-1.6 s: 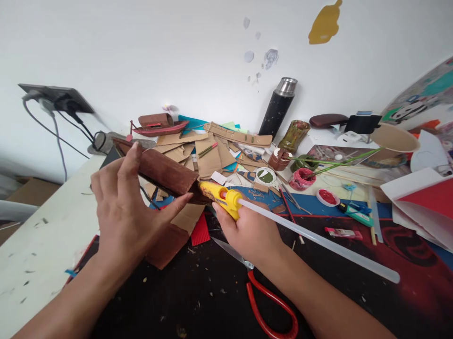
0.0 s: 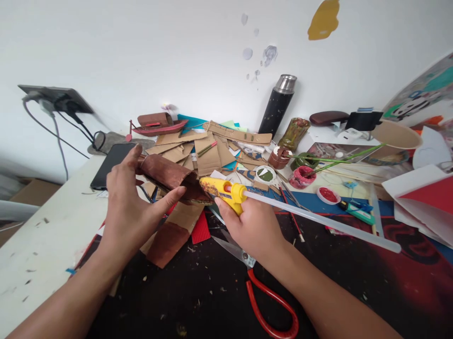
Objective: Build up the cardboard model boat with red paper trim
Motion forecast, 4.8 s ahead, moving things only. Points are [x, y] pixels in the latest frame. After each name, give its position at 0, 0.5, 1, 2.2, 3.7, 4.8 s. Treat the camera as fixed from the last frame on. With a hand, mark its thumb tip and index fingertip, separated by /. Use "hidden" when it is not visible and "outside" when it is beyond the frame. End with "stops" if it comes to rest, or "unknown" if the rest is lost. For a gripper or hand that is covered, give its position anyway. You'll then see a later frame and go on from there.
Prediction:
yellow hot glue gun: [226, 191] [227, 191] [228, 190] [232, 187] stops
left hand: [186, 187]/[140, 142] [181, 184]/[142, 144] [182, 182]/[144, 149] [176, 178]/[156, 155] [179, 178]/[157, 155] [176, 177]/[147, 150]
right hand: [216, 199]/[222, 205] [218, 197]/[225, 206] [218, 197]/[224, 205] [220, 196]/[224, 200] stops

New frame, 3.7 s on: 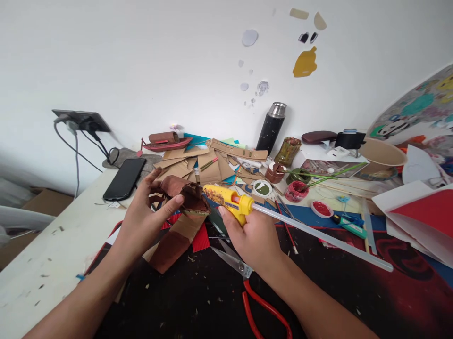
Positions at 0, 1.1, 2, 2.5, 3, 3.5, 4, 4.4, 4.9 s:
left hand: [183, 191]/[165, 170] [181, 190]/[157, 166] [182, 191]/[156, 166] [183, 193]/[158, 167] [184, 193]/[163, 168] stops

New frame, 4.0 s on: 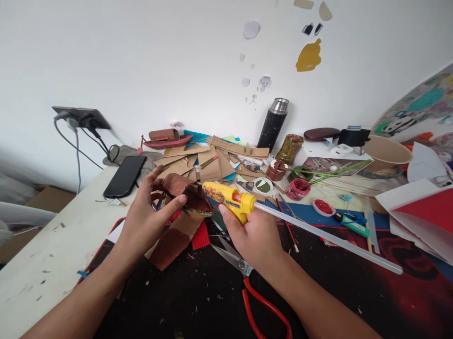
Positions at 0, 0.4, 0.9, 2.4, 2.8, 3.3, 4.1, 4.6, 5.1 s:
left hand: [185, 191]/[166, 168] [186, 192]/[166, 167] [188, 193]/[166, 167] [188, 192]/[166, 167] [187, 192]/[166, 166] [187, 192]/[164, 166] [186, 192]/[161, 165] [187, 194]/[166, 167] [181, 212]/[177, 177]
right hand: [220, 205]/[221, 202] [220, 206]/[220, 201] [218, 207]/[218, 202] [217, 209]/[217, 203] [219, 207]/[219, 206] [220, 205]/[221, 208] [220, 205]/[221, 209] [222, 203]/[225, 218] [223, 204]/[228, 220]

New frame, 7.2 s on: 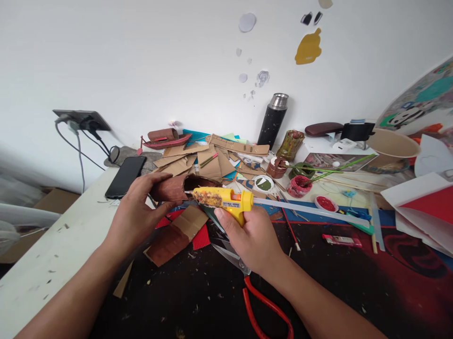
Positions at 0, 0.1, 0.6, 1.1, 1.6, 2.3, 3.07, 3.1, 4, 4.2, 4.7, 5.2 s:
left hand: [176, 195]/[171, 176] [176, 195]/[170, 176] [174, 194]/[169, 174] [174, 192]/[166, 174] [173, 191]/[164, 174] [170, 191]/[163, 174] [169, 191]/[163, 174] [170, 191]/[163, 174] [168, 191]/[162, 173] [167, 190]/[160, 172] stops

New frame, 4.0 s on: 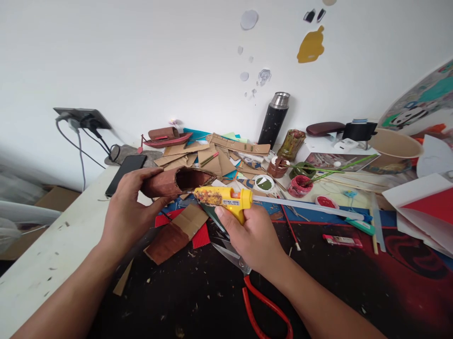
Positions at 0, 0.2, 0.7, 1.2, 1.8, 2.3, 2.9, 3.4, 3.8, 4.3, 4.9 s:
brown cardboard model boat: [173, 183] [173, 183] [173, 182] [174, 182] [175, 183] [176, 183] [176, 183] [174, 181] [174, 182] [154, 171] [155, 169]
yellow hot glue gun: [226, 199] [226, 199] [225, 199] [226, 200] [227, 201] [227, 200] [227, 201] [224, 203] [225, 202] [218, 208] [226, 178]
left hand: [168, 190]/[162, 171] [167, 189]/[160, 171] [167, 187]/[160, 169] [167, 186]/[160, 168] [168, 187]/[161, 168] [168, 188]/[161, 165] [169, 188]/[159, 166] [169, 186]/[159, 165] [170, 187]/[159, 167] [159, 180]/[140, 165] [155, 177]/[144, 168]
right hand: [217, 208]/[235, 229] [216, 208]/[232, 229] [217, 209]/[227, 226] [216, 208]/[225, 224] [215, 209]/[221, 217] [217, 207]/[220, 211] [218, 207]/[223, 219] [214, 211]/[221, 221] [215, 210]/[220, 219] [210, 216]/[219, 228] [230, 188]/[235, 193]

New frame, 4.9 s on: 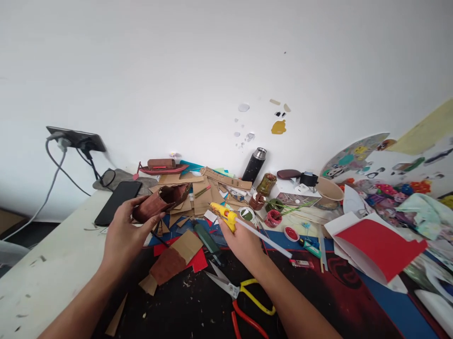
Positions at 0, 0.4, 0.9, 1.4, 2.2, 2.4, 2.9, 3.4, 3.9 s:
brown cardboard model boat: [160, 202] [165, 205] [166, 204] [165, 203] [166, 204] [166, 202] [145, 197] [153, 198] [173, 208]
yellow hot glue gun: [225, 215] [221, 210] [220, 215] [198, 239] stops
half-painted cardboard piece: [176, 257] [176, 257] [176, 257] [176, 257] [171, 238] [170, 243] [163, 224] [231, 241] [248, 259]
left hand: [161, 210]/[148, 199] [163, 212]/[155, 200] [165, 212]/[157, 200] [163, 212]/[155, 199] [163, 212]/[155, 200] [161, 212]/[154, 199] [146, 205]/[136, 193] [155, 207]/[145, 196] [172, 215]/[166, 201]
right hand: [222, 219]/[225, 223] [222, 217]/[227, 216] [222, 227]/[226, 218] [223, 225]/[225, 223] [186, 240]/[194, 223] [184, 243]/[195, 226] [172, 221]/[184, 220] [238, 221]/[240, 225] [240, 246]/[240, 235]

